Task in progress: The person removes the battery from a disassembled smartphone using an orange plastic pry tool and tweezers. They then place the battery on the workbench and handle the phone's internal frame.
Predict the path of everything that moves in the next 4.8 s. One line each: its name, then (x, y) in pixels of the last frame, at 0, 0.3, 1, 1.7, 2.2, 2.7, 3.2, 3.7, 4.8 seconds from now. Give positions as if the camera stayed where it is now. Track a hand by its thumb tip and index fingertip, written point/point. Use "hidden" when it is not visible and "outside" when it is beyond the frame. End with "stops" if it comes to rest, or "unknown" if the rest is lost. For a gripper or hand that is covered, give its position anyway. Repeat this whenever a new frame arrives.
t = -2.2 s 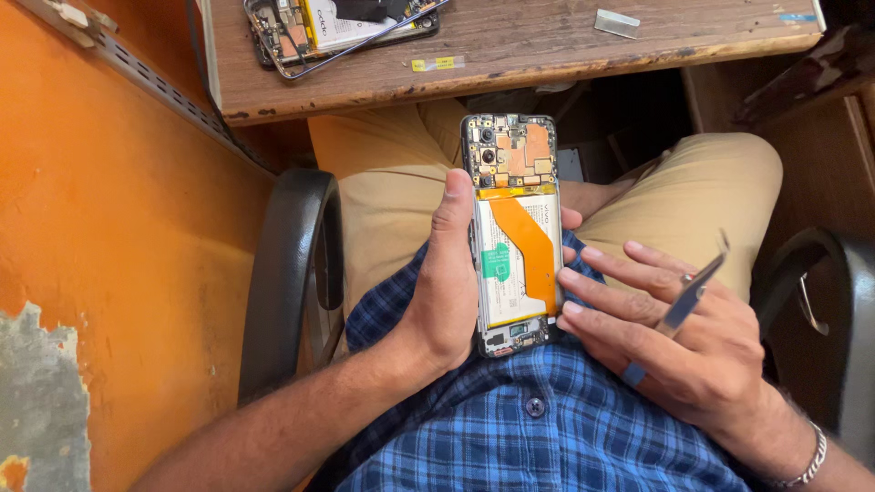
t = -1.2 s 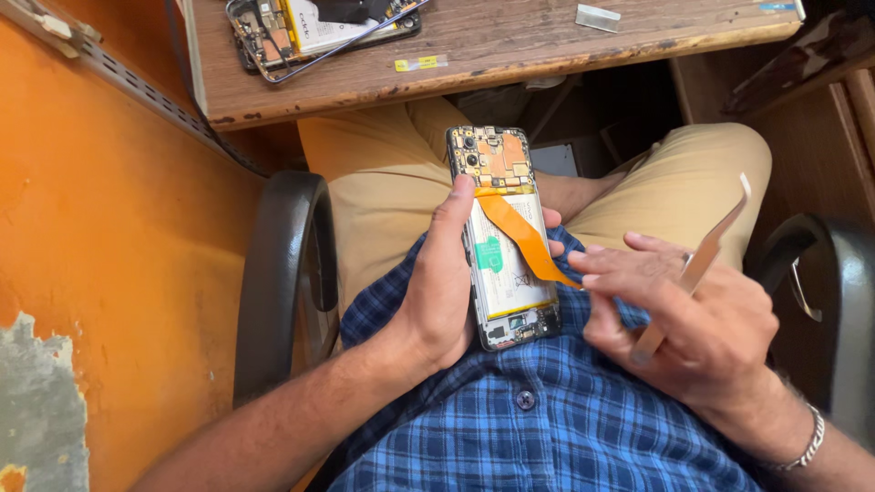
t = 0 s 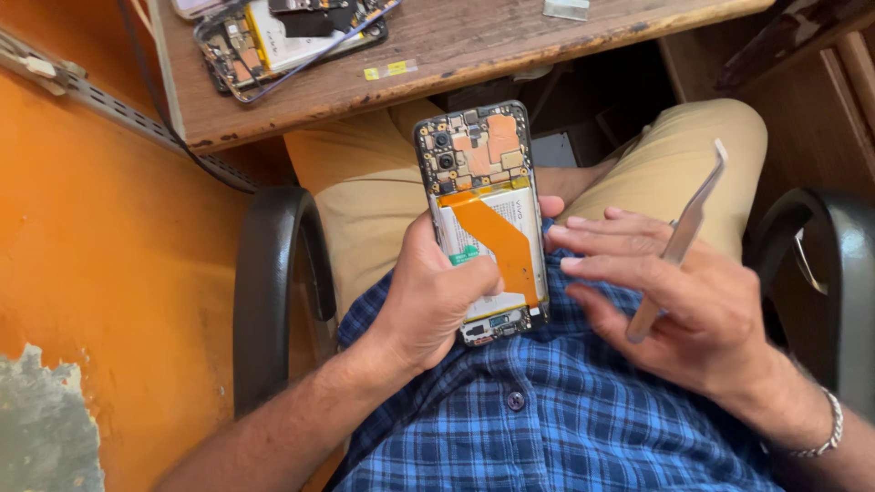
smartphone internal frame with circuit board: (484, 224) (488, 230) (481, 222) (469, 217) (469, 222) (474, 223) (493, 228) (514, 233) (529, 239)
curved metal tweezers: (680, 243) (674, 255) (639, 228) (644, 231) (649, 238) (706, 229) (662, 212) (678, 240) (669, 257)
phone battery with orange ribbon and green tab: (491, 249) (493, 255) (488, 247) (481, 240) (483, 245) (485, 245) (503, 251) (524, 264) (538, 273)
left hand: (490, 272)/(529, 191) (503, 263)/(529, 191) (496, 267)/(527, 196) (494, 254)/(504, 179) (488, 268)/(511, 185) (516, 243)/(514, 183) (546, 275)/(543, 205) (484, 238)/(553, 193) (521, 260)/(566, 203)
right hand: (572, 290)/(573, 258) (549, 322)/(568, 266) (554, 289)/(553, 246) (543, 298)/(563, 273) (554, 284)/(563, 269) (588, 282)/(601, 263) (620, 284)/(591, 248) (575, 309)/(582, 275) (604, 337)/(593, 288)

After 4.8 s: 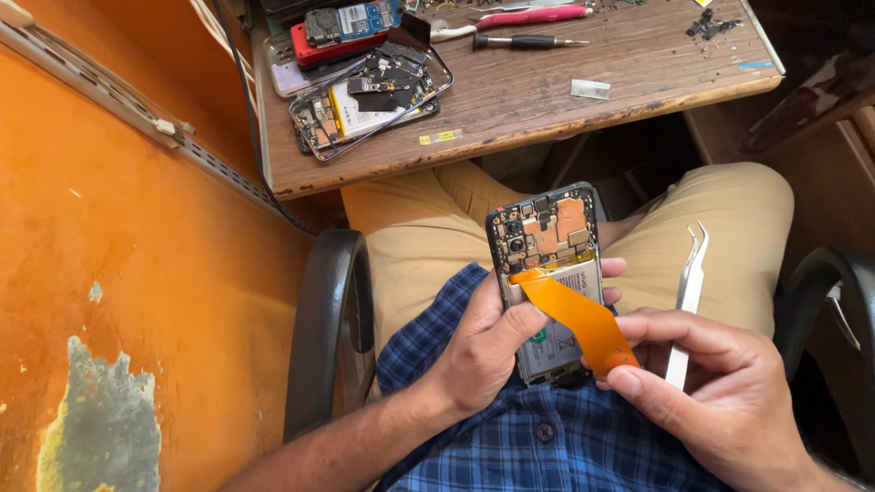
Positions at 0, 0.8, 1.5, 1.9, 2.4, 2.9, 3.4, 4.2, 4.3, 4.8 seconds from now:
smartphone internal frame with circuit board: (551, 284) (533, 288) (545, 308) (530, 327) (540, 332) (530, 312) (513, 298) (494, 274) (502, 275) (518, 279)
curved metal tweezers: (686, 306) (734, 263) (757, 265) (697, 291) (663, 251) (705, 127) (571, 56) stops
phone battery with orange ribbon and green tab: (559, 316) (537, 315) (545, 337) (529, 359) (538, 362) (532, 330) (517, 316) (505, 291) (514, 284) (528, 288)
left hand: (544, 303)/(586, 252) (512, 281)/(572, 246) (531, 309)/(580, 284) (518, 334)/(545, 288) (529, 340)/(551, 291) (516, 298)/(568, 270) (497, 286)/(549, 258) (497, 288)/(514, 237) (507, 295)/(518, 238) (528, 309)/(533, 245)
right hand: (624, 381)/(613, 333) (675, 319)/(648, 288) (632, 311)/(634, 283) (588, 305)/(603, 283) (591, 315)/(600, 302) (663, 205)/(630, 183) (598, 102)/(590, 110) (527, 354)/(537, 310) (529, 355)/(541, 314) (542, 348)/(546, 326)

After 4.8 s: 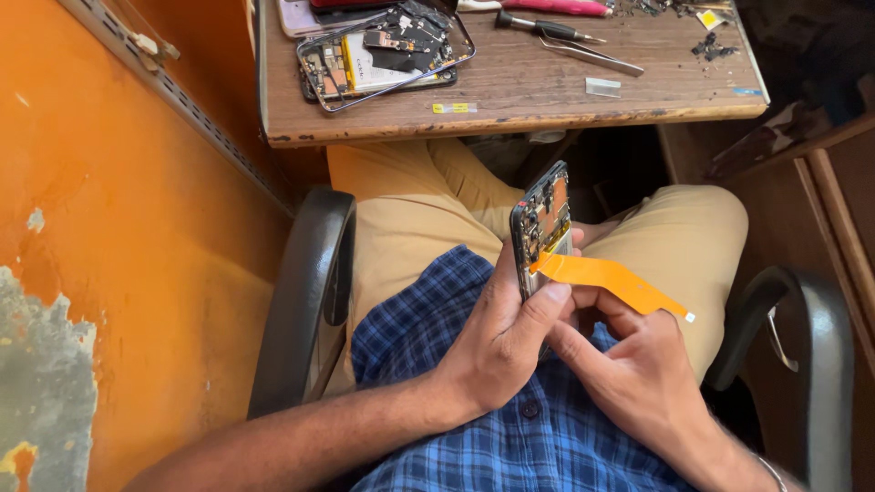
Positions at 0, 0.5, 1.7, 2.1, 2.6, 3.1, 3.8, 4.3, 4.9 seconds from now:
smartphone internal frame with circuit board: (544, 257) (554, 273) (563, 279) (545, 281) (531, 280) (524, 274) (524, 259) (528, 262) (517, 266)
phone battery with orange ribbon and green tab: (554, 267) (565, 285) (595, 306) (599, 297) (589, 288) (621, 276) (673, 259) (732, 255) (723, 258)
left hand: (555, 286)/(561, 225) (581, 332)/(582, 222) (586, 363)/(605, 253) (576, 350)/(579, 247) (563, 336)/(564, 237) (552, 329)/(550, 224) (572, 311)/(557, 202) (553, 284)/(546, 183) (510, 299)/(558, 193)
right hand: (551, 330)/(555, 310) (571, 344)/(566, 327) (619, 366)/(638, 356) (651, 324)/(662, 305) (616, 305)/(634, 266) (652, 286)/(661, 266) (696, 280)/(707, 268) (744, 285)/(760, 277) (746, 286)/(752, 275)

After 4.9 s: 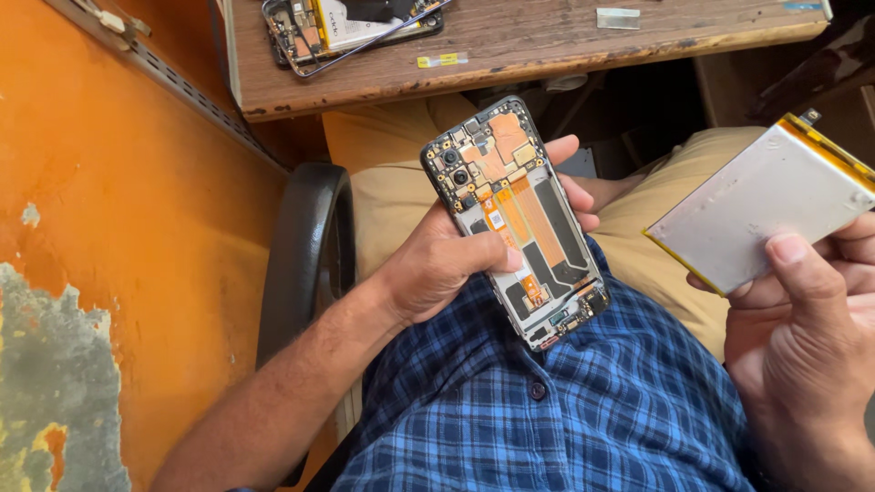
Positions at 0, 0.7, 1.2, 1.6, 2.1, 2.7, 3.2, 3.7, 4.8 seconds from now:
smartphone internal frame with circuit board: (515, 225) (511, 233) (525, 249) (527, 257) (527, 259) (529, 244) (526, 240) (518, 231) (514, 239)
phone battery with orange ribbon and green tab: (759, 205) (742, 211) (687, 242) (683, 236) (658, 243) (734, 207) (747, 180) (757, 173) (735, 168)
left hand: (505, 263)/(562, 140) (511, 253)/(576, 173) (524, 273)/(603, 204) (524, 283)/(599, 216) (524, 278)/(599, 214) (524, 259)/(597, 186) (520, 252)/(587, 181) (515, 239)/(575, 165) (513, 257)/(580, 176)
right hand: (787, 237)/(795, 224) (741, 248)/(789, 226) (656, 279)/(703, 281) (660, 280)/(667, 281) (663, 258)/(660, 225) (737, 219)/(711, 189) (786, 168)/(719, 143) (827, 174)/(739, 131) (803, 162)/(716, 133)

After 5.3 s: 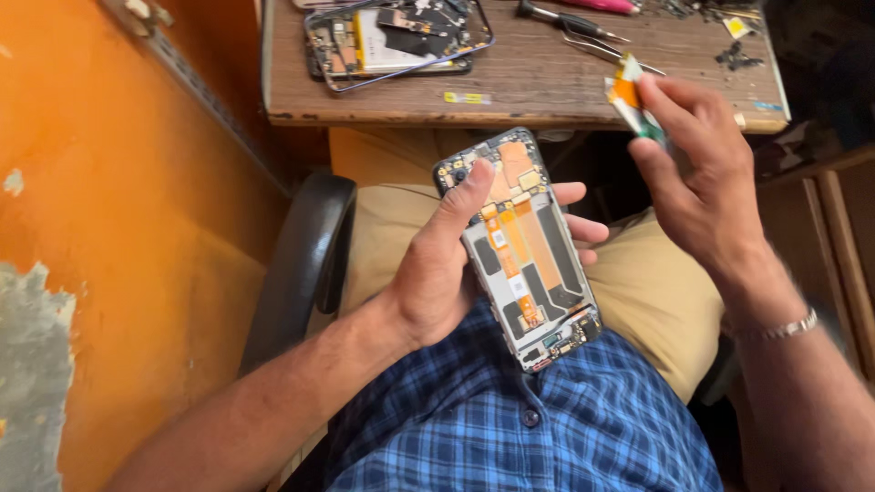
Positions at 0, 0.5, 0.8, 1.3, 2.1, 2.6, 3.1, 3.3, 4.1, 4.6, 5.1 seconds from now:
smartphone internal frame with circuit board: (520, 249) (520, 244) (522, 248) (536, 254) (536, 266) (543, 279) (527, 259) (520, 245) (542, 242) (570, 231) outside
phone battery with orange ribbon and green tab: (638, 104) (558, 71) stops
phone display panel with flex cable: hidden hidden hidden hidden hidden hidden hidden hidden hidden (523, 258) (552, 256)
left hand: (474, 160)/(576, 190) (433, 145)/(579, 188) (434, 145)/(583, 189) (464, 167)/(564, 183) (474, 186)/(564, 202) (497, 203)/(564, 223) (453, 167)/(577, 205) (429, 159)/(567, 185) (499, 195)/(566, 172) (509, 203)/(578, 219) (520, 199)/(566, 186)
right hand: (640, 142)/(647, 85) (557, 106)/(549, 55) (564, 98)/(552, 58) (564, 206)/(571, 182) (521, 255)/(525, 235) (545, 261)/(548, 238) (612, 369)/(648, 355) (619, 411)/(655, 408) (550, 348)/(639, 228) (582, 334)/(664, 232) outside/(863, 191)

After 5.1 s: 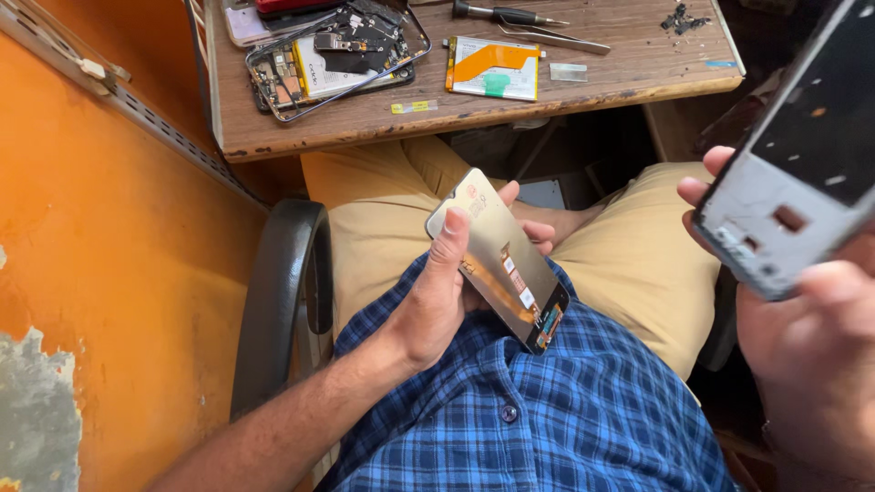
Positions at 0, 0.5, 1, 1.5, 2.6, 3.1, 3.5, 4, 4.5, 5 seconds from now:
smartphone internal frame with circuit board: (807, 144) outside outside outside outside (777, 175) (647, 241) (565, 207) (603, 247) (590, 235)
phone display panel with flex cable: (498, 260) (491, 265) (524, 256) outside hidden hidden hidden hidden hidden hidden
left hand: (447, 213)/(508, 187) (501, 274)/(512, 207) (509, 244)/(518, 231) outside outside unknown
right hand: (832, 268)/(777, 154) outside/(825, 181) outside outside/(803, 181) outside/(782, 191) outside/(741, 212) (765, 275)/(628, 269) (635, 277)/(601, 257) (689, 267)/(710, 247) (646, 298)/(755, 193)

